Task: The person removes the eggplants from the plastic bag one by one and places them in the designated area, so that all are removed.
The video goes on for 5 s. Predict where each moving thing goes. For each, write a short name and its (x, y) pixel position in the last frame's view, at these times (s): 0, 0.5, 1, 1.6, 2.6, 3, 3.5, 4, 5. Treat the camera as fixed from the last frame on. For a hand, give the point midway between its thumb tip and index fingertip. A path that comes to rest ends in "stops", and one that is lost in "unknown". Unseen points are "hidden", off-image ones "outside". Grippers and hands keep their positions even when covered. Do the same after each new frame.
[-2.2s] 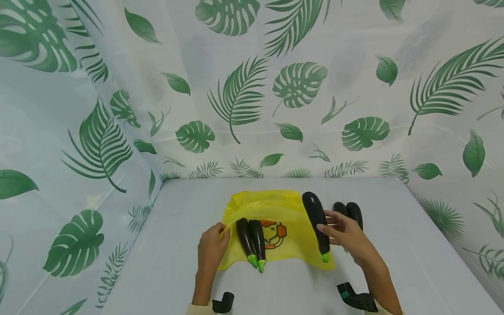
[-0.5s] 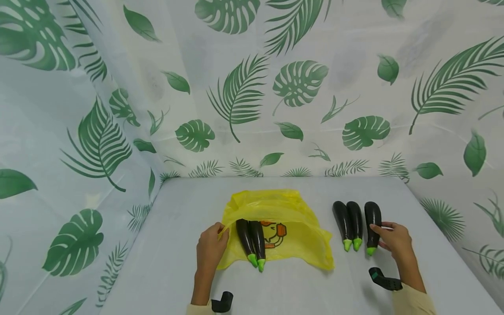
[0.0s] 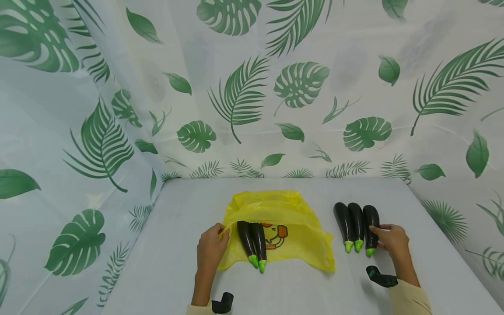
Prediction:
right hand: (384, 228) (384, 225) (384, 225) (386, 224) (335, 205) (294, 226) (278, 237) (274, 238) (269, 237)

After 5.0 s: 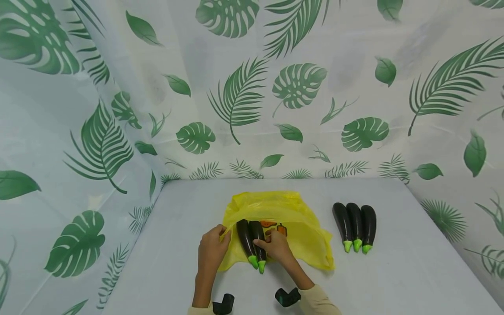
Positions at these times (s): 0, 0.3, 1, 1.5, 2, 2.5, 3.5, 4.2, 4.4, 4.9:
dark purple eggplant with green stem: (257, 243) (257, 244) (261, 244) (264, 245) (267, 247) (269, 249) (302, 224) (345, 217) (358, 217) (378, 225)
right hand: (269, 237) (267, 238) (270, 236) (273, 236) (274, 242) (276, 242) (312, 218) (356, 212) (370, 215) (389, 221)

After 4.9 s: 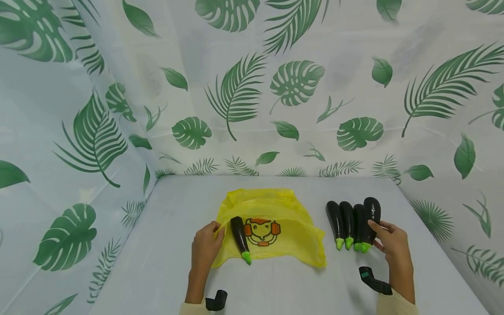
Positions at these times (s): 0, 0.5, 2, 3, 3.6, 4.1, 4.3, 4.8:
right hand: (381, 220) (385, 224) (384, 227) (385, 228) (390, 223) (369, 206) (355, 199) (298, 206)

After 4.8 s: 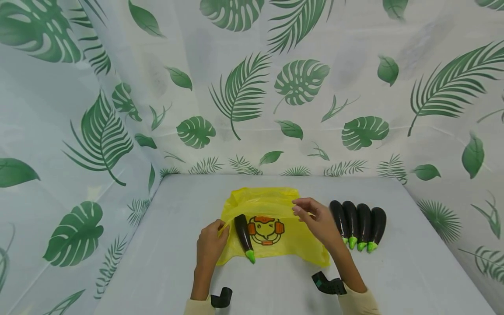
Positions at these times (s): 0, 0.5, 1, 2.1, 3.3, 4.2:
right hand: (302, 206) (266, 240) (264, 238) (256, 240) (253, 241) (257, 238)

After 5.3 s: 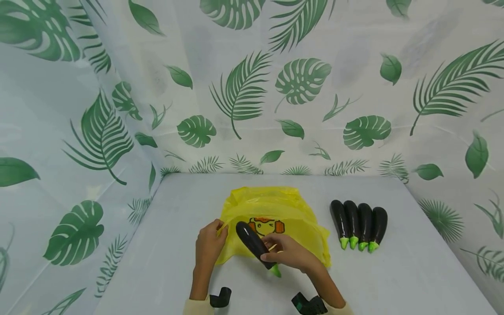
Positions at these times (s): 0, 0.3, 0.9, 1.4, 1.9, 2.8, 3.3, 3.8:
dark purple eggplant with green stem: (256, 245) (269, 237) (329, 216) (376, 222) (395, 232) stops
right hand: (268, 248) (282, 241) (340, 219) (386, 226) (402, 233) (404, 235) stops

